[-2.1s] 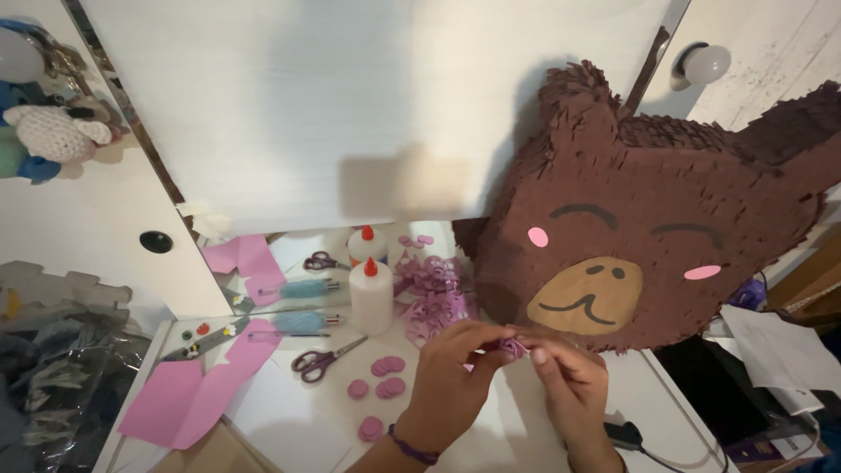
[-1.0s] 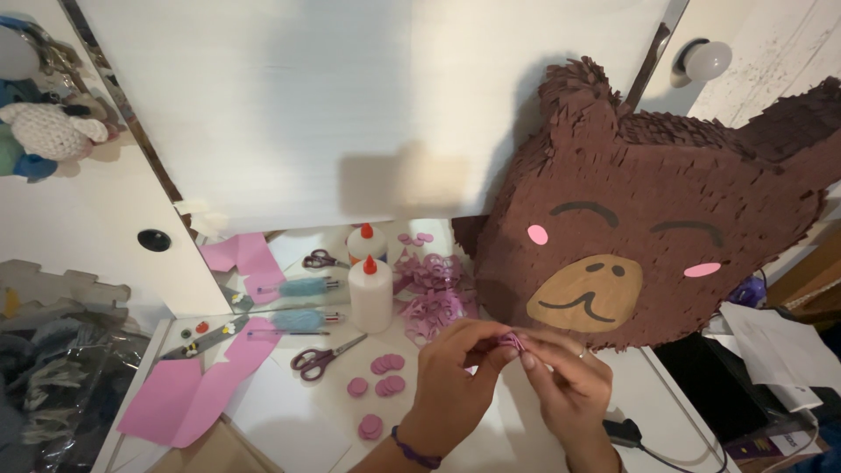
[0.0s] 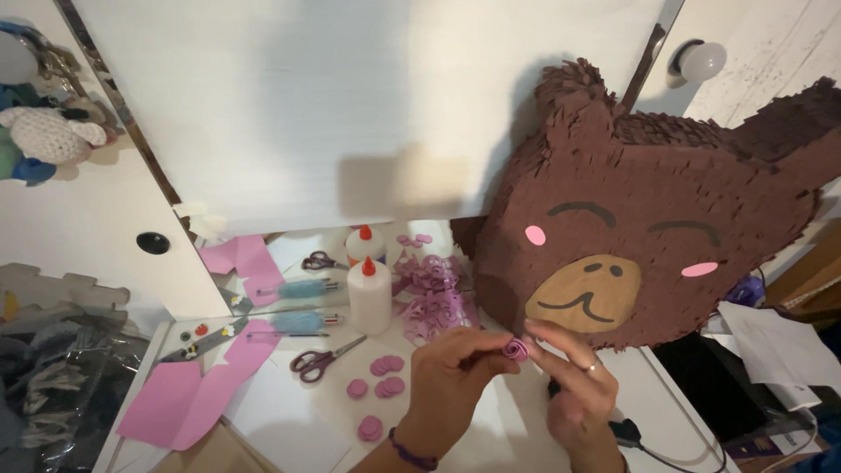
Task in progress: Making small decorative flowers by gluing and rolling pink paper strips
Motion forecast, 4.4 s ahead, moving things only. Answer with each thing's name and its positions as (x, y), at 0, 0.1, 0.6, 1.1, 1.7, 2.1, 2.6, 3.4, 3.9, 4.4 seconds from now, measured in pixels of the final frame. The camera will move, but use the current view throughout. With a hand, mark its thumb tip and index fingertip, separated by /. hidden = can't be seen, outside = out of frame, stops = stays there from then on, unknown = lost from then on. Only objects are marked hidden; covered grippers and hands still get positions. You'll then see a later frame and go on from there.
rolled pink paper flower: (516, 349) (517, 349) (521, 365) (522, 374) (501, 346) (483, 341) (495, 348) (469, 317) (484, 333) (486, 335)
left hand: (512, 359)/(512, 344) (518, 358)/(513, 345) (526, 373)/(517, 343) (532, 376)/(509, 338) (505, 361)/(493, 302) (490, 347)/(470, 315) (504, 361)/(468, 319) (475, 326)/(447, 295) (490, 344)/(461, 300) (493, 345)/(468, 305)
right hand: (571, 398)/(526, 343) (568, 416)/(528, 345) (591, 450)/(532, 357) (568, 427)/(534, 360) (572, 405)/(561, 392) (568, 392)/(555, 396) (560, 387)/(546, 346) (521, 330)/(510, 367) (526, 365)/(501, 335) (575, 391)/(531, 328)

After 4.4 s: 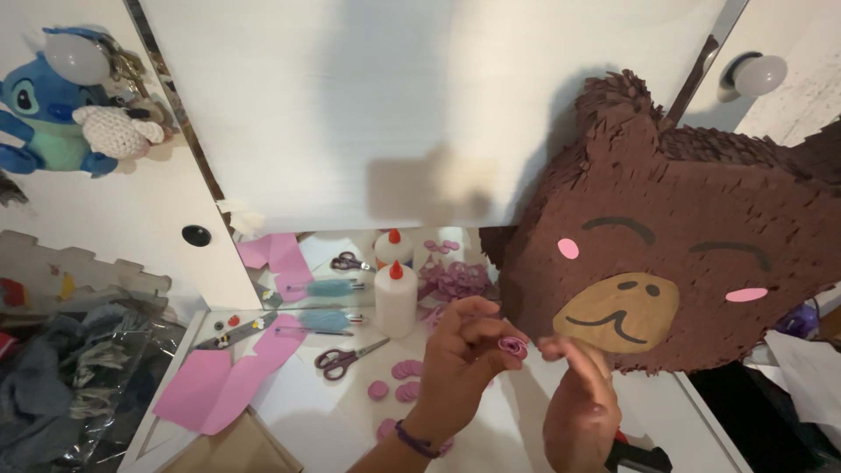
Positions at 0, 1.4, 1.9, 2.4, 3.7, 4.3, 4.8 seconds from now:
rolled pink paper flower: (513, 346) (519, 345) (518, 349) (516, 352) (546, 396) (516, 354) (511, 353)
left hand: (519, 357)/(495, 314) (520, 354)/(517, 313) (516, 346)/(523, 344) (518, 357)/(488, 304) (548, 403)/(551, 374) (520, 363)/(522, 341) (501, 355)/(514, 332)
right hand: (603, 410)/(559, 342) (596, 423)/(597, 342) (587, 416)/(609, 336) (585, 409)/(612, 340) (565, 396)/(627, 346) (571, 376)/(615, 331) (578, 396)/(620, 339)

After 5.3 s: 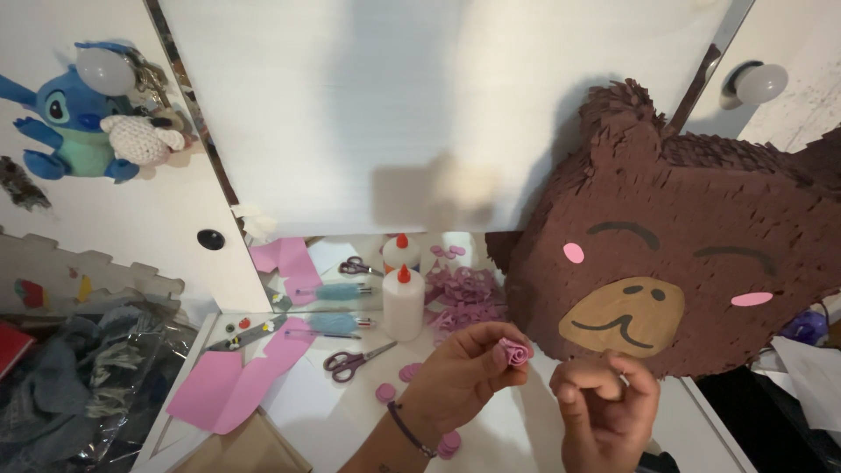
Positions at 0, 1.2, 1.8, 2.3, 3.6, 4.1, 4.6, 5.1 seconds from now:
rolled pink paper flower: (515, 352) (513, 351) (518, 357) (537, 359) (540, 376) (538, 359) (542, 355) (560, 375)
left hand: (510, 350)/(520, 342) (508, 348)/(517, 346) (510, 357)/(533, 341) (543, 374)/(545, 347) (538, 375)/(540, 336) (541, 369)/(544, 350) (546, 366)/(549, 340) (560, 387)/(561, 344)
right hand: (571, 388)/(608, 360) (543, 390)/(602, 351) (547, 395)/(599, 355) (548, 382)/(554, 378) unknown

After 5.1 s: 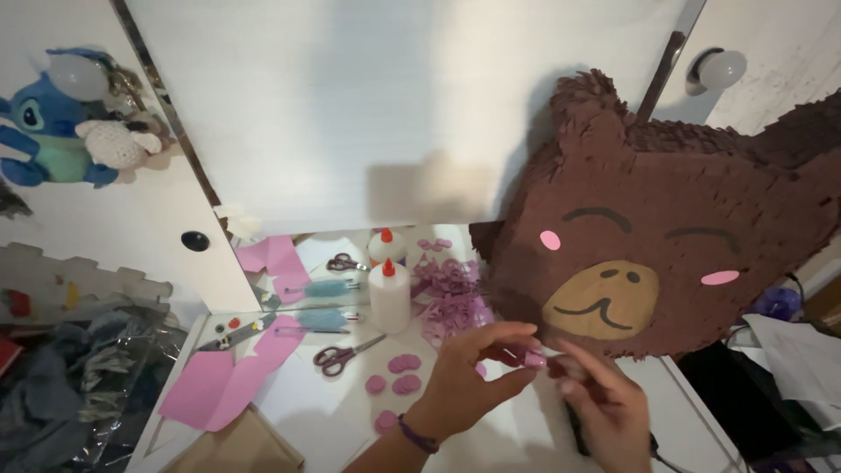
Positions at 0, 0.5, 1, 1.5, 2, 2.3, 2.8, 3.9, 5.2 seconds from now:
black hot glue gun: (582, 434) (582, 434) (582, 434) (582, 434) (582, 434) (582, 434) (608, 409) (627, 377) (626, 373)
left hand: (534, 370)/(534, 329) (539, 376)/(535, 343) (538, 376)/(531, 342) (535, 372)/(532, 347) (537, 377)/(535, 346) (533, 365)/(531, 341) (547, 370)/(544, 348) (554, 374)/(551, 355) (552, 375)/(551, 361)
right hand: (561, 382)/(562, 346) (540, 368)/(544, 356) (545, 371)/(545, 357) (551, 360)/(541, 357) (555, 357)/(543, 362) (608, 415)/(596, 361) (631, 445)/(609, 401) (599, 416)/(626, 397) (595, 411)/(638, 405)

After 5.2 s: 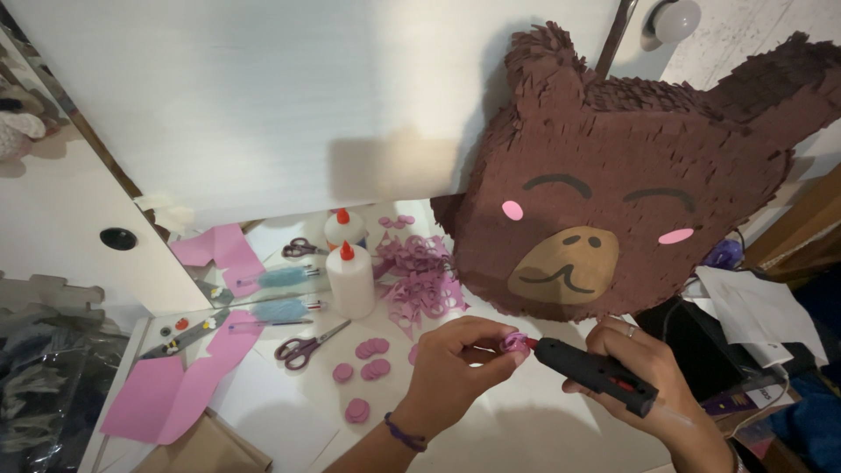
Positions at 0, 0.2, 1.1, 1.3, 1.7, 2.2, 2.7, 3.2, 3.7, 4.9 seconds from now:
rolled pink paper flower: (514, 342) (515, 342) (517, 347) (517, 346) (515, 343) (511, 343) (510, 339) (506, 349) (520, 367) (525, 369)
black hot glue gun: (594, 372) (598, 373) (615, 373) (633, 377) (564, 387) (527, 404) stops
left hand: (519, 353)/(518, 339) (519, 351)/(517, 337) (522, 359)/(520, 345) (521, 359)/(519, 346) (519, 358)/(516, 337) (515, 357)/(512, 332) (514, 353)/(509, 329) (506, 351)/(501, 338) (516, 364)/(507, 353) (514, 364)/(511, 359)
right hand: (563, 384)/(604, 373) (566, 383)/(606, 370) (572, 383)/(602, 365) (590, 385)/(611, 351) (574, 398)/(563, 372) (565, 378)/(544, 346) (527, 353)/(522, 337) (518, 362)/(523, 353) (529, 367)/(531, 361) (530, 372)/(534, 365)

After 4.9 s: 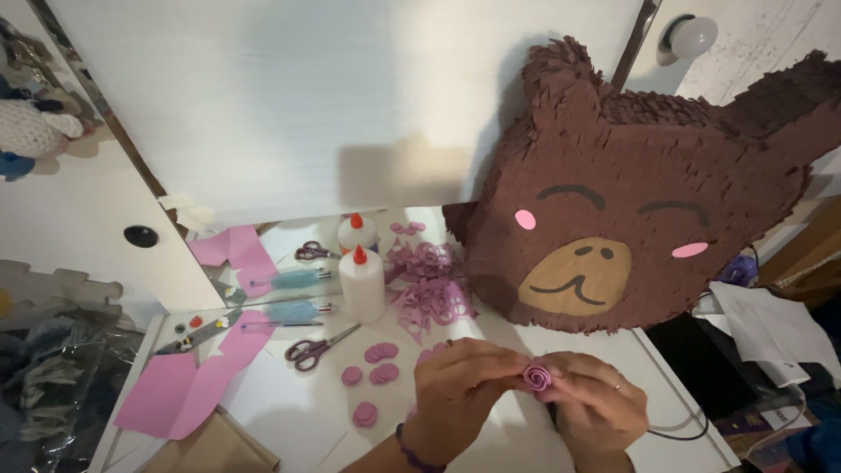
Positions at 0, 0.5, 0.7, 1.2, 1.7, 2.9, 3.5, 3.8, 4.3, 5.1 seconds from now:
rolled pink paper flower: (537, 377) (528, 362) (534, 363) (529, 387) (528, 397) (523, 382) (520, 368) (516, 365) (511, 356) (512, 354)
left hand: (527, 371)/(524, 366) (523, 359)/(519, 352) (522, 366)/(523, 348) (519, 373)/(524, 367) (518, 377)/(522, 380) (521, 371)/(517, 373) (524, 380)/(504, 361) (520, 371)/(508, 355) (519, 363)/(504, 349) (513, 363)/(508, 337)
right hand: (542, 380)/(545, 373) (543, 381)/(538, 362) (536, 379)/(541, 361) (538, 392)/(538, 381) (528, 391)/(536, 384) (524, 372)/(527, 373) (531, 367)/(525, 371) (531, 365)/(526, 366) (531, 363)/(525, 354) (518, 362)/(523, 352)

